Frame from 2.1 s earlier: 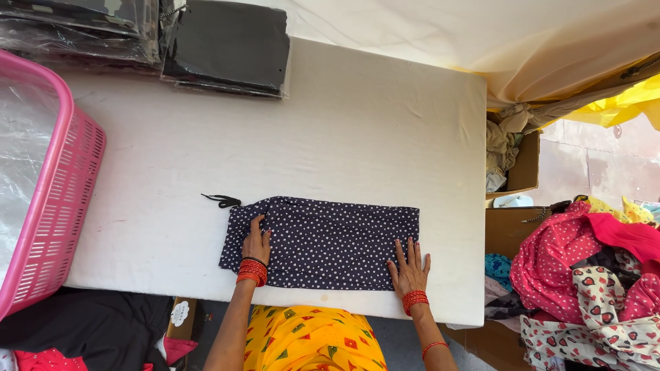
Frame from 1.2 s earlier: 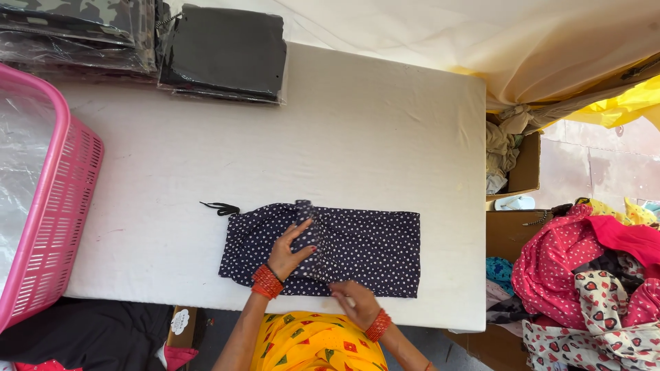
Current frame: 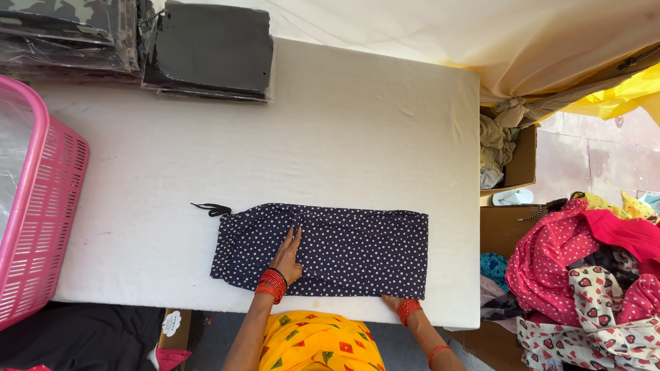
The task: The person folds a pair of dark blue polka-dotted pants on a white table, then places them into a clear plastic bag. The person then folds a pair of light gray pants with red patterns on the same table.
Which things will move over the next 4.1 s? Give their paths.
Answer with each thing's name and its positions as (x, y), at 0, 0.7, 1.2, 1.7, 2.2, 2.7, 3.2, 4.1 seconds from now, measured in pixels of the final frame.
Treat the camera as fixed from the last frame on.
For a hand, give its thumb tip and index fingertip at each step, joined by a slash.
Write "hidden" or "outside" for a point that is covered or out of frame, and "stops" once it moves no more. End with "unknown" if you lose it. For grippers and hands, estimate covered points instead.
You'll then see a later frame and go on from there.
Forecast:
left hand: (296, 266)/(300, 226) (341, 245)/(338, 219) (301, 221)/(296, 199) (275, 261)/(265, 241) (302, 230)/(304, 208) (272, 227)/(256, 206) (217, 275)/(191, 252) (311, 236)/(315, 219)
right hand: (376, 290)/(386, 292) (341, 248)/(342, 224) (415, 221)/(440, 213) (408, 278)/(428, 262) (356, 236)/(366, 212) (389, 236)/(415, 226) (400, 287)/(424, 273) (414, 255)/(417, 245)

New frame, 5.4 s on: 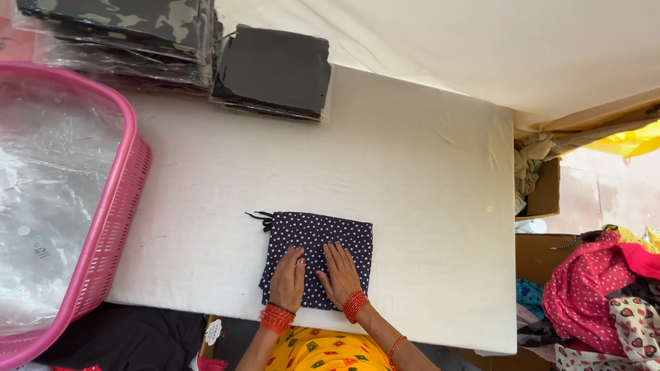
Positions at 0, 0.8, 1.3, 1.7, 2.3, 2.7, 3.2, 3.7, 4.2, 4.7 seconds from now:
dark blue polka-dotted pants: (317, 261) (317, 261) (317, 261) (317, 261) (335, 235) (357, 198) (345, 231) stops
left hand: (303, 261)/(302, 250) (380, 250)/(389, 239) (380, 218)/(389, 209) (309, 224)/(305, 198) (295, 214)/(291, 195) (302, 221)/(321, 214) (319, 251)/(323, 243) (373, 221)/(383, 211) (365, 180)/(372, 169) (348, 235)/(344, 212)
right hand: (319, 270)/(325, 245) (344, 286)/(359, 262) (341, 316)/(357, 292) (375, 241)/(388, 227) (386, 212)/(390, 207) (408, 231)/(408, 226) (399, 258)/(389, 250) (346, 230)/(372, 218) (343, 264)/(368, 248) (354, 231)/(358, 210)

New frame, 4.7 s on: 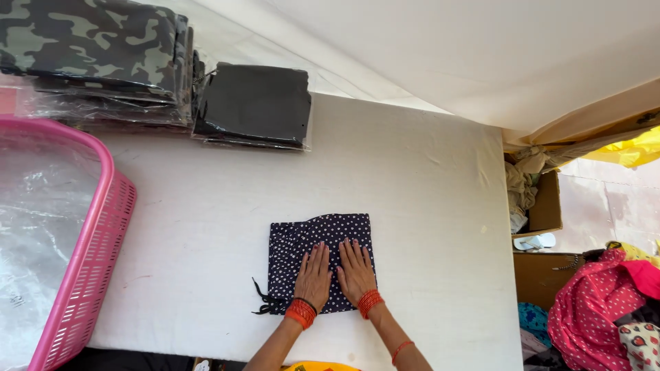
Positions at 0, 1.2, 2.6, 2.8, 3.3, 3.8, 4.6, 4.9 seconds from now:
clear plastic bag: hidden hidden hidden hidden hidden (29, 263) (226, 237) (228, 254)
left hand: (331, 270)/(325, 246) (296, 241)/(302, 226) (125, 267)/(124, 261) (58, 245)/(45, 231) (106, 228)/(86, 205) (79, 221)/(84, 220) (236, 301)/(255, 286) (294, 328)/(298, 309)
right hand: (338, 266)/(341, 243) (362, 299)/(386, 282) (388, 310)/(402, 294) (389, 310)/(404, 296) (385, 310)/(397, 296) (383, 312)/(396, 298) (389, 300)/(398, 289) (371, 292)/(386, 286)

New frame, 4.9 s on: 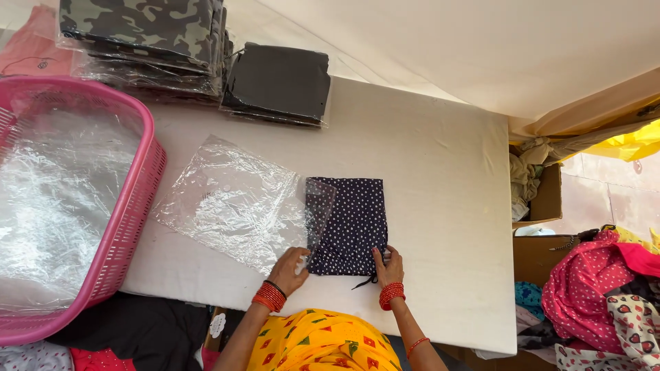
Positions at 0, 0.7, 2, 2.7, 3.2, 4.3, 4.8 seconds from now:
dark blue polka-dotted pants: (346, 227) (344, 220) (407, 216) (324, 215) (327, 236) (333, 256) (350, 253)
clear plastic bag: (247, 206) (217, 202) (255, 213) (245, 216) (247, 210) (260, 203) (263, 210)
left hand: (304, 271)/(308, 256) (336, 251)/(321, 236) (325, 251)/(320, 242) (291, 249)/(296, 233) (296, 252)/(295, 242) (288, 249)/(309, 216) (308, 264)/(328, 232)
right hand: (374, 249)/(388, 247) (359, 247)/(355, 236) (406, 251)/(413, 243) (350, 258)/(347, 243) (367, 269)/(362, 259) (370, 276)/(362, 271) (380, 267)/(375, 252)

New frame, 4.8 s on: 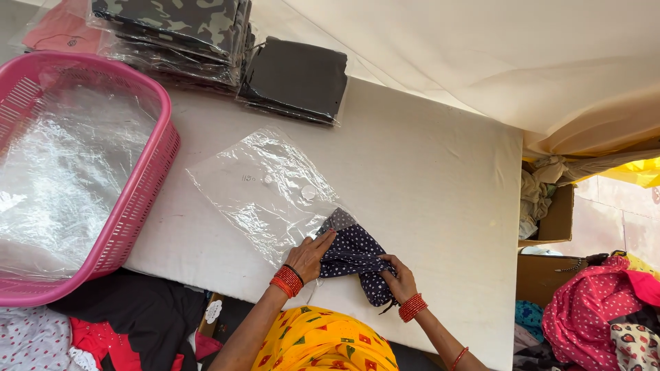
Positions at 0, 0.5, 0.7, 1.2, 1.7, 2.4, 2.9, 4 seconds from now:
dark blue polka-dotted pants: (354, 255) (329, 250) (340, 268) (345, 257) (293, 214) (285, 216) (292, 215) (283, 185)
clear plastic bag: (272, 204) (279, 198) (276, 227) (308, 222) (304, 224) (298, 226) (301, 227) (299, 205)
left hand: (311, 261)/(334, 231) (324, 266)/(346, 235) (315, 266)/(334, 230) (344, 287)/(369, 258) (334, 285)/(360, 257) (328, 289)/(346, 258) (332, 292)/(346, 256) (272, 206)/(265, 190)
right hand: (383, 271)/(379, 256) (352, 284)/(343, 275) (361, 289)/(353, 286) (370, 291)/(369, 276) (324, 241)/(313, 226) (326, 231)/(327, 213) (320, 251)/(317, 229) (298, 235)/(294, 213)

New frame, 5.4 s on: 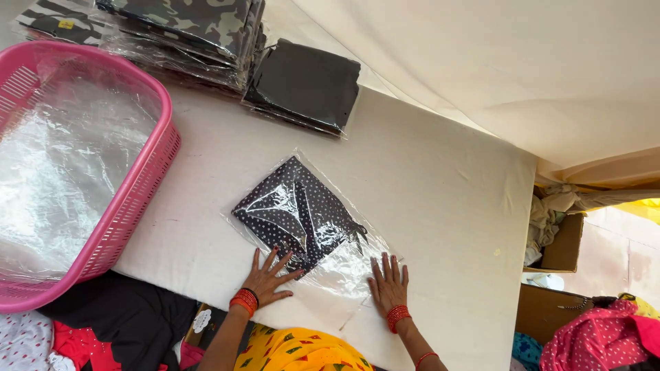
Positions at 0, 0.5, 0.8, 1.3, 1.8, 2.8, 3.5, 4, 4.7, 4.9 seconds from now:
dark blue polka-dotted pants: (297, 217) (297, 217) (297, 217) (306, 255) (307, 264) (324, 270) (335, 286) (332, 283) (312, 149) (299, 85)
clear plastic bag: (310, 234) (301, 246) (304, 249) (307, 251) (307, 258) (322, 260) (333, 281) (329, 280) (314, 157) (303, 96)
left hand: (293, 294)/(301, 269) (245, 295)/(265, 268) (261, 290)/(268, 279) (261, 289)/(266, 294) (265, 295)/(261, 309) (323, 295)/(320, 283) (287, 265)/(292, 267) (295, 296)/(274, 260) (279, 175)/(273, 136) (276, 113)/(273, 77)
right hand: (370, 278)/(375, 260) (376, 277)/(368, 258) (366, 270)/(349, 258) (370, 274)/(364, 277) (359, 272)/(362, 283) (375, 265)/(372, 271) (410, 276)/(381, 273) (367, 289)/(377, 268) (361, 185)/(377, 168) (348, 126)/(364, 112)

